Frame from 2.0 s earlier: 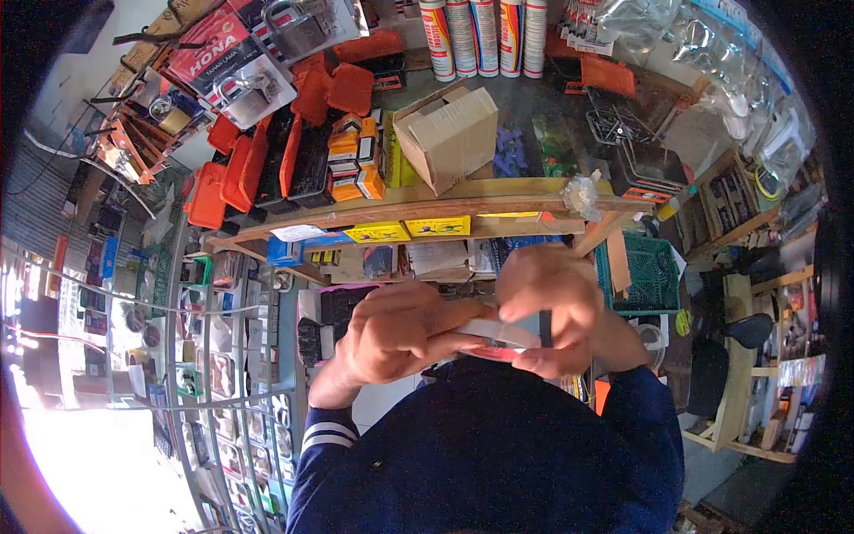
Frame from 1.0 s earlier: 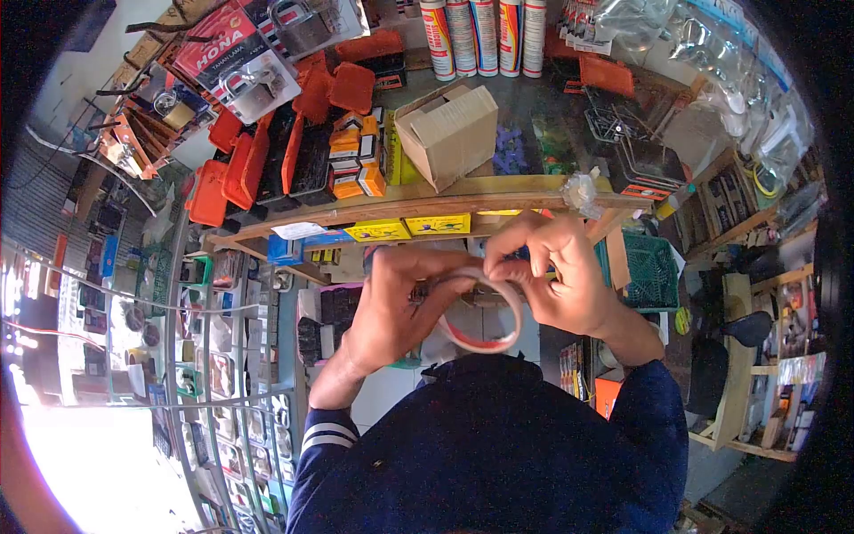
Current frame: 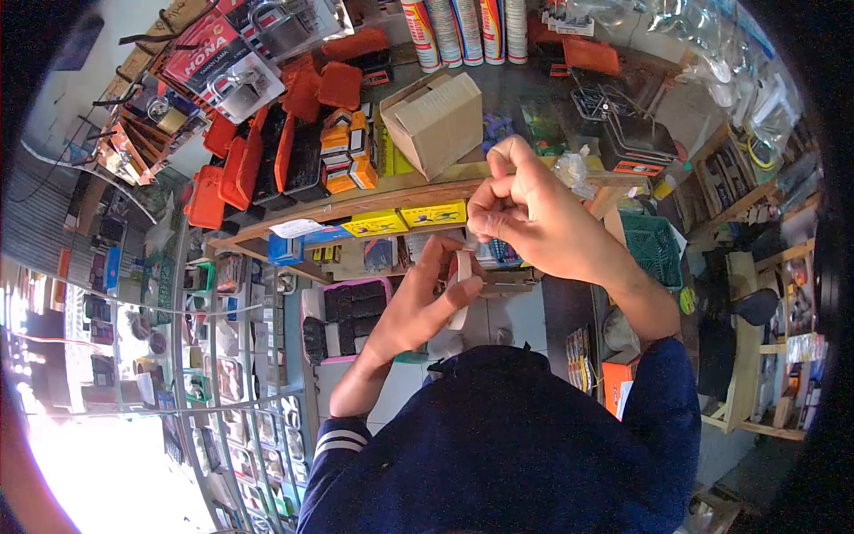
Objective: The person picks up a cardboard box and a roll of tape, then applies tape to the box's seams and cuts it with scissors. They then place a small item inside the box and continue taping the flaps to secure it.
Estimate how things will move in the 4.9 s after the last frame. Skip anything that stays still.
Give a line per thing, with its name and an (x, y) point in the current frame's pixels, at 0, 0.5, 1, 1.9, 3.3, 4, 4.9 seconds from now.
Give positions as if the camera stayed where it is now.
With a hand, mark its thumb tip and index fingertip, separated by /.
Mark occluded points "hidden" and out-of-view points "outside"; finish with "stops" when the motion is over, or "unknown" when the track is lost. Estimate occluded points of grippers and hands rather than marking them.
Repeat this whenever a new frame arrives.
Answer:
roll of clear tape: (460, 287) (478, 355) (493, 374) (445, 382) (406, 388) (413, 403) (496, 380)
small brown cardboard box: (432, 123) (432, 123) (432, 123) (415, 131) (499, 106) stops
black-handled scissors: hidden hidden hidden hidden (416, 132) (420, 158) (559, 356)
left hand: (477, 287)/(468, 252) (488, 360)/(481, 331) (498, 354)/(494, 351) (452, 351)/(457, 349) (413, 361)/(423, 356) (420, 378)/(429, 375) (416, 293)/(503, 362)
right hand: (479, 220)/(493, 184) (488, 319)/(493, 294) (503, 340)/(509, 309) (448, 137)/(391, 76) (428, 144)/(435, 138) (434, 178)/(439, 158) (579, 388)/(556, 351)

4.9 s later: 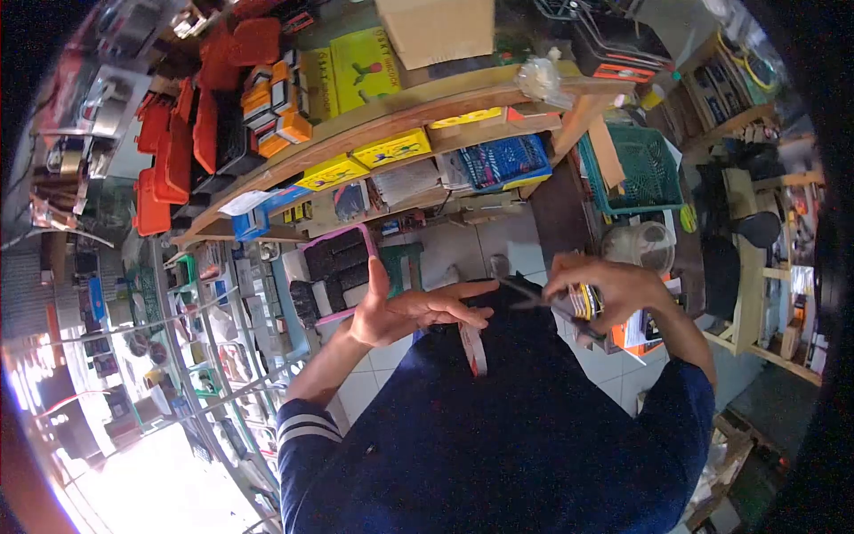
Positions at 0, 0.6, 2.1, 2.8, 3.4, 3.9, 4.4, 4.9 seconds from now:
roll of clear tape: (474, 348) (546, 343) (354, 224) (443, 197) (365, 257) (293, 294) (289, 306) (248, 334)
black-handled scissors: (550, 307) (566, 334) (357, 94) (370, 94) stops
left hand: (361, 258)/(482, 322) (441, 233)/(547, 320) (418, 246)/(240, 185) (453, 316)/(386, 125) (384, 456)/(220, 328) (385, 492)/(212, 469) (377, 477)/(265, 507) (334, 497)/(202, 508)
right hand: (578, 341)/(547, 300) (599, 368)/(572, 325) (381, 101)/(374, 81) (475, 265)/(430, 168) (415, 268)/(401, 240) (397, 318)/(383, 301) (392, 356)/(387, 335) (337, 378)/(323, 360)

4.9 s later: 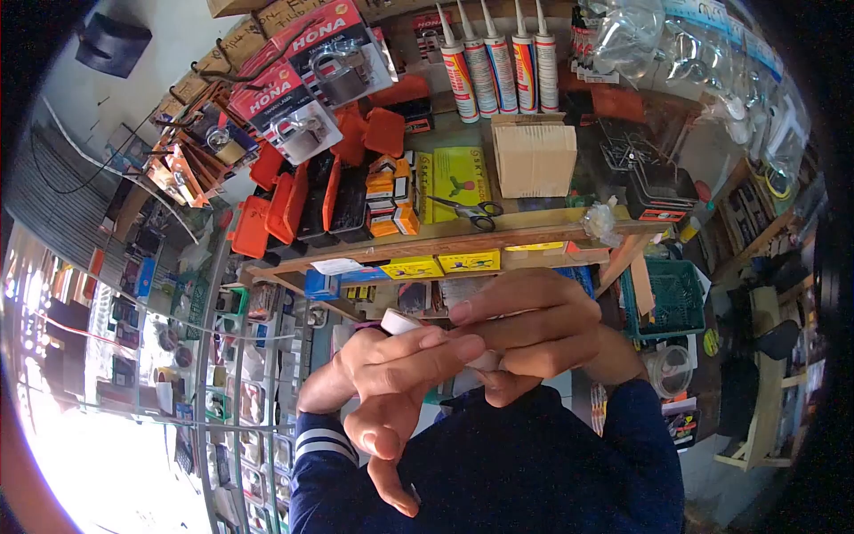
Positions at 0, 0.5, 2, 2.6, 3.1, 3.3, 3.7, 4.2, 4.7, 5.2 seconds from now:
roll of clear tape: (434, 339) (411, 352) (553, 310) (586, 281) (571, 253) (577, 252) (548, 227) (476, 207) (467, 204) (467, 204)
left hand: (409, 496)/(366, 444) (353, 482)/(320, 367) (478, 450)/(495, 337) (538, 412)/(565, 285) (562, 358)/(540, 252) (577, 334)/(548, 228) (561, 263)/(512, 180) (491, 224)/(454, 158) (516, 209)/(467, 153) (565, 258)/(577, 183)
right hand: (473, 383)/(487, 358) (434, 389)/(437, 368) (578, 332)/(596, 302) (616, 283)/(630, 271) (612, 262)/(623, 242) (614, 245)/(624, 240) (589, 214)/(625, 207) (566, 216)/(570, 185) (586, 237)/(586, 217) (596, 205)/(596, 173)

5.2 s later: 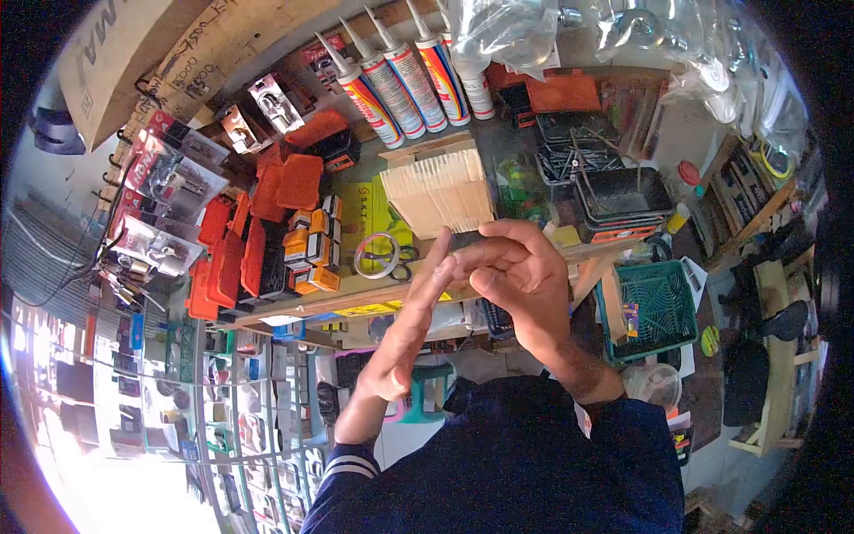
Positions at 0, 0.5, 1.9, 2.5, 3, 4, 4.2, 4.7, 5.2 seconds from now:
small brown cardboard box: (436, 188) (436, 188) (456, 188) (450, 189) (444, 189) (445, 189) (445, 188) (440, 187) (438, 200)
left hand: (377, 388)/(447, 250) (500, 310)/(479, 223) (441, 201)/(451, 153) (435, 198)/(437, 147) (439, 200)/(446, 154) (441, 204)/(447, 160) (441, 206)/(449, 160) (428, 233)/(455, 182) (419, 251)/(455, 200)
right hand: (473, 279)/(482, 226) (507, 249)/(525, 215) (563, 272)/(571, 252) (512, 217)/(514, 174) (476, 187)/(482, 144) (485, 183)/(496, 152) (492, 177)/(505, 151) (518, 188)/(527, 156) (511, 201)/(529, 163)

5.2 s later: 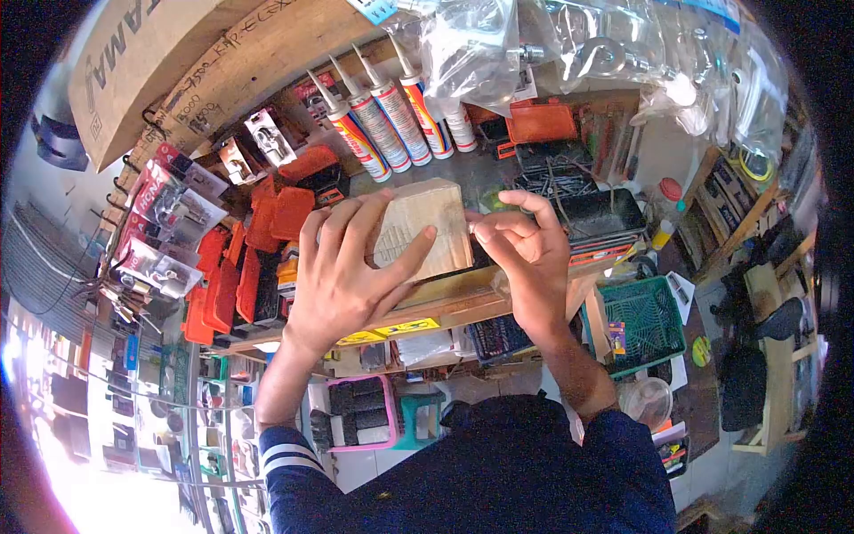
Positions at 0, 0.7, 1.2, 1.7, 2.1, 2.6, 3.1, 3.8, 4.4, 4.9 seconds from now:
small brown cardboard box: (416, 232) (417, 239) (409, 251) (417, 275) (442, 261) (494, 329) (491, 352) (482, 383) (494, 389) (496, 378)
left hand: (400, 279)/(430, 232) (413, 279)/(440, 242) (398, 284)/(442, 274) (434, 342)/(446, 342) (440, 321)/(460, 300) (434, 362)/(391, 289) (439, 434)/(431, 351) (420, 399)/(419, 367) (447, 361)/(446, 344) (451, 339)/(441, 330)
right hand: (482, 230)/(498, 195) (474, 239)/(507, 194) (466, 272)/(513, 204) (492, 335)/(489, 188) (469, 318)/(513, 187) unknown

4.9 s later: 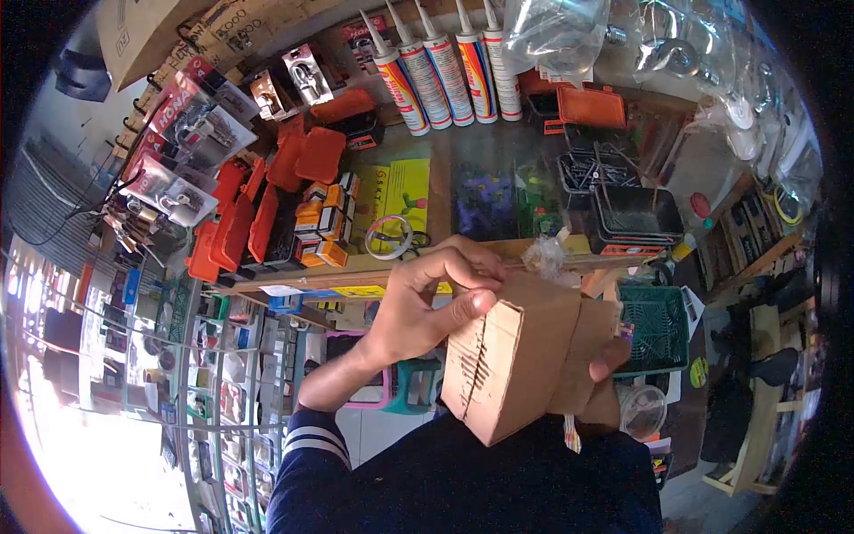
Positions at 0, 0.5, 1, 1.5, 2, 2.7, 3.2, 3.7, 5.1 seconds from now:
roll of clear tape: (388, 236) (388, 236) (388, 236) (388, 236) (389, 243) (410, 321) (449, 366) (455, 405) (438, 447)
small brown cardboard box: (523, 355) (486, 300) (449, 201) (454, 182) stops
left hand: (492, 305)/(481, 295) (469, 318)/(449, 235) (426, 151)/(422, 147) (391, 197)/(387, 189) (391, 286)/(395, 271) (422, 343)/(422, 342) (467, 379)/(434, 317) (469, 398)/(463, 392) (452, 414)/(459, 412)

